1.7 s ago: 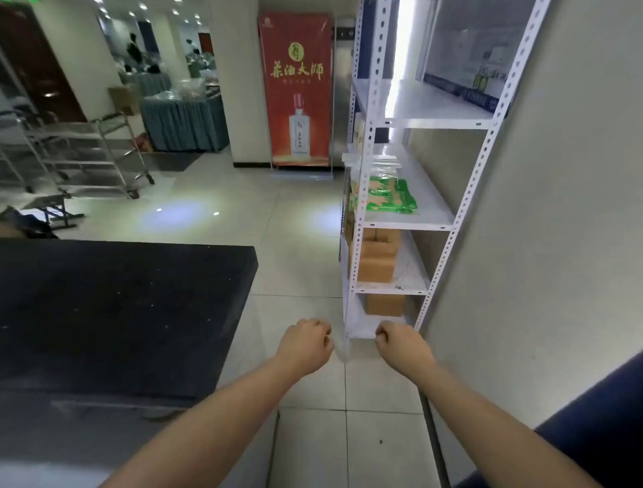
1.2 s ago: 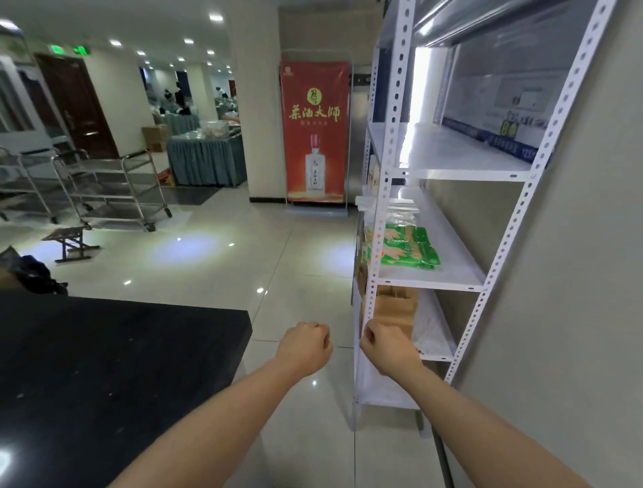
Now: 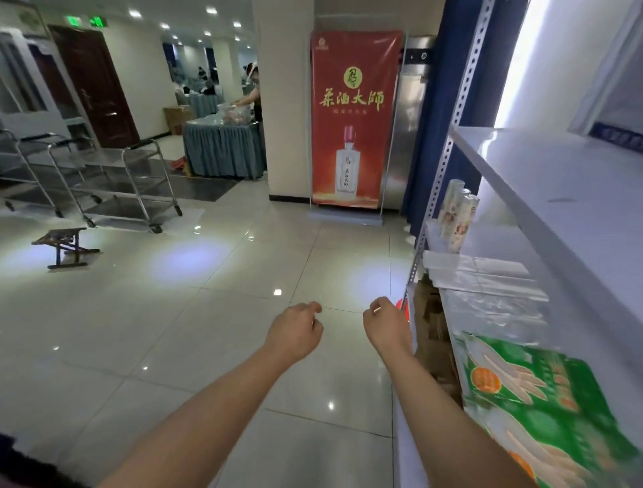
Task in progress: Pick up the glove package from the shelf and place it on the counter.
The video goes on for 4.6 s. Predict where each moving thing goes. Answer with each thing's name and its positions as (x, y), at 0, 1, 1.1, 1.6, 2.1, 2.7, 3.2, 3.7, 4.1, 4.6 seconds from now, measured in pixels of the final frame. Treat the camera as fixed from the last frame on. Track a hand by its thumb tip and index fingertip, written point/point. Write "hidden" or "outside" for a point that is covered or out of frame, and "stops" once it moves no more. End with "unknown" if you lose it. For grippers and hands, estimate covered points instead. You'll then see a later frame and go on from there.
green disposable glove package: (553, 451) (553, 451) (553, 451) (553, 451) (553, 461) (559, 462) (548, 437) (421, 412) (375, 478) outside
left hand: (316, 318)/(319, 307) (478, 281)/(492, 281) (497, 292)/(513, 294) (537, 353)/(566, 360) (505, 415)/(541, 437) (507, 407)/(540, 431) (527, 380)/(546, 391) (423, 377)/(426, 387) (388, 453)/(393, 462) outside
right hand: (374, 310)/(372, 307) (529, 310)/(534, 311) (551, 327)/(557, 327) (570, 418)/(605, 433) (560, 469)/outside (570, 478)/outside (552, 441)/(608, 478) (419, 413)/(427, 436) (366, 482)/(363, 487) outside

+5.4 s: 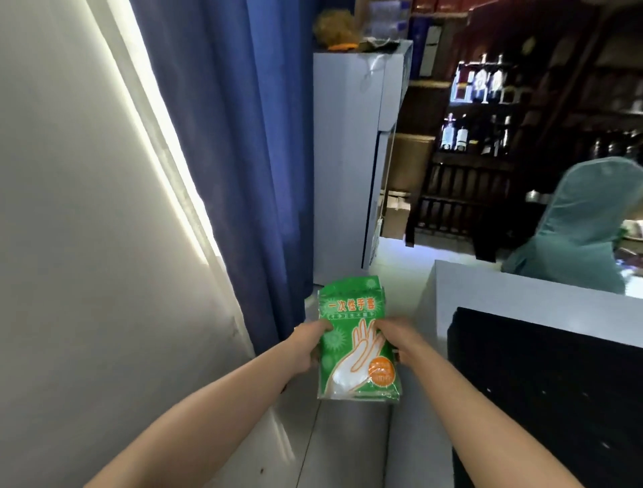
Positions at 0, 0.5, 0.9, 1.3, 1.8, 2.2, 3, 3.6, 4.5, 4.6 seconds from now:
green disposable glove package: (356, 339) (366, 292) (385, 250) (411, 230) (451, 226) (486, 234) (567, 256) (607, 302) outside outside
left hand: (331, 333)/(337, 336) (347, 267)/(349, 279) (373, 222)/(370, 235) (396, 203)/(397, 215) (447, 192)/(444, 205) (491, 199)/(485, 211) (602, 230)/(583, 235) outside/(639, 283) outside outside
right hand: (373, 330)/(369, 335) (388, 278)/(388, 287) (410, 236)/(405, 243) (432, 218)/(428, 223) (476, 218)/(465, 221) (509, 228)/(499, 231) (580, 245)/(572, 246) (612, 292)/(606, 291) outside outside

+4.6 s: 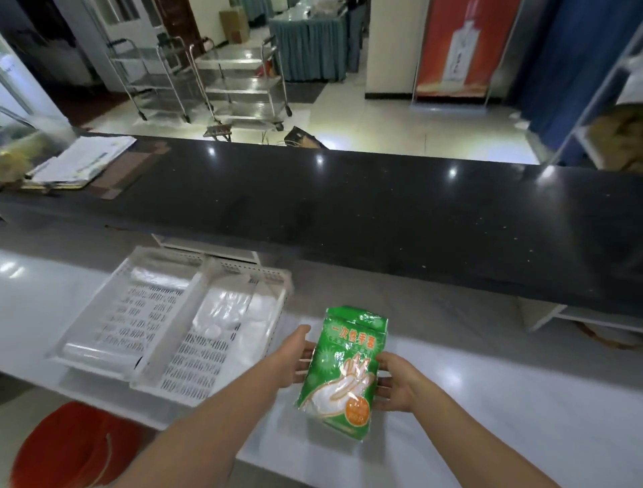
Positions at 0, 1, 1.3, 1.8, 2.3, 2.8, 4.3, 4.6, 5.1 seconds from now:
green disposable glove package: (345, 372) (318, 367) (325, 354) (325, 354) (325, 354) hidden hidden hidden hidden
left hand: (311, 329)/(324, 354) (309, 320)/(314, 329) (350, 337)/(356, 349) (491, 408)/(498, 431) outside outside outside outside outside
right hand: (368, 362)/(364, 371) (367, 349)/(361, 358) (404, 370)/(394, 376) outside/(560, 485) outside outside outside outside outside

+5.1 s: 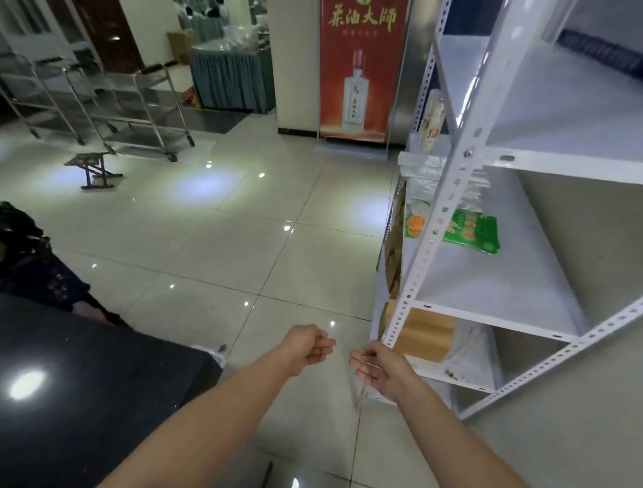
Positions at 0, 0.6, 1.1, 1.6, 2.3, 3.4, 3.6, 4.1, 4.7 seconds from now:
green disposable glove package: (453, 226) (453, 226) (453, 226) (453, 226) (453, 226) (443, 235) (435, 239) (387, 242) (325, 309)
left hand: (317, 333)/(327, 337) (293, 241)/(299, 242) (283, 205)/(286, 206) (358, 160)/(360, 162) (437, 161)/(436, 166) (450, 200)/(448, 210) (443, 206)/(441, 213) (399, 215)/(395, 221) (341, 289)/(344, 297)
right hand: (360, 353)/(362, 353) (325, 240)/(320, 241) (309, 203)/(310, 203) (373, 172)/(374, 166) (450, 172)/(449, 173) (445, 230)/(446, 235) (436, 234)/(439, 237) (378, 233)/(383, 245) (312, 301)/(310, 307)

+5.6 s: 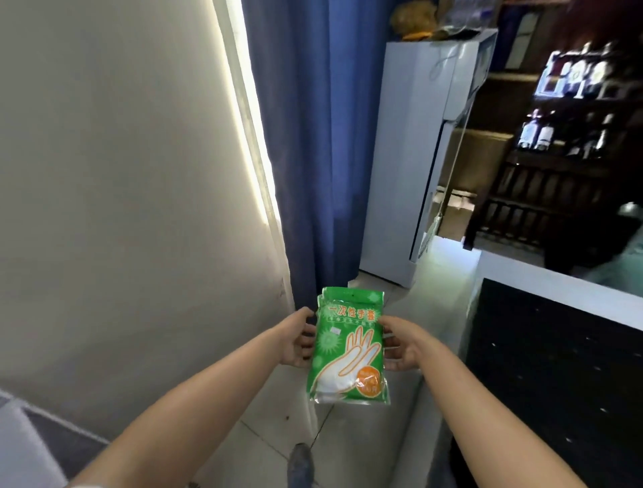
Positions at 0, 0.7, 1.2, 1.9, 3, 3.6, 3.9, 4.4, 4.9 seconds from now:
green disposable glove package: (350, 345) (374, 277) (424, 230) (493, 206) outside outside outside outside outside
left hand: (317, 317)/(323, 335) (355, 247)/(360, 260) (412, 202)/(413, 212) (486, 180)/(485, 191) outside outside outside outside outside
right hand: (372, 324)/(371, 338) (396, 268)/(393, 277) (443, 224)/(439, 232) (515, 203)/(508, 208) outside outside outside outside outside

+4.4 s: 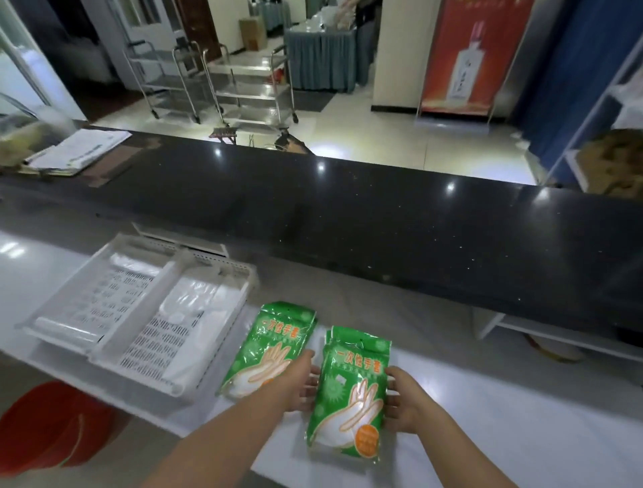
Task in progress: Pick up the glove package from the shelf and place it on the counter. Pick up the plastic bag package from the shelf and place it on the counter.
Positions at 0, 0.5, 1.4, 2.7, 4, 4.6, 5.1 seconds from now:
green disposable glove package: (351, 393) (346, 376) (346, 376) hidden hidden hidden hidden
left hand: (316, 354)/(327, 378) (314, 337)/(320, 353) (460, 479)/outside outside outside outside (588, 145)/(600, 150)
right hand: (379, 373)/(370, 390) (393, 362)/(387, 377) outside outside outside outside (619, 146)/(624, 144)

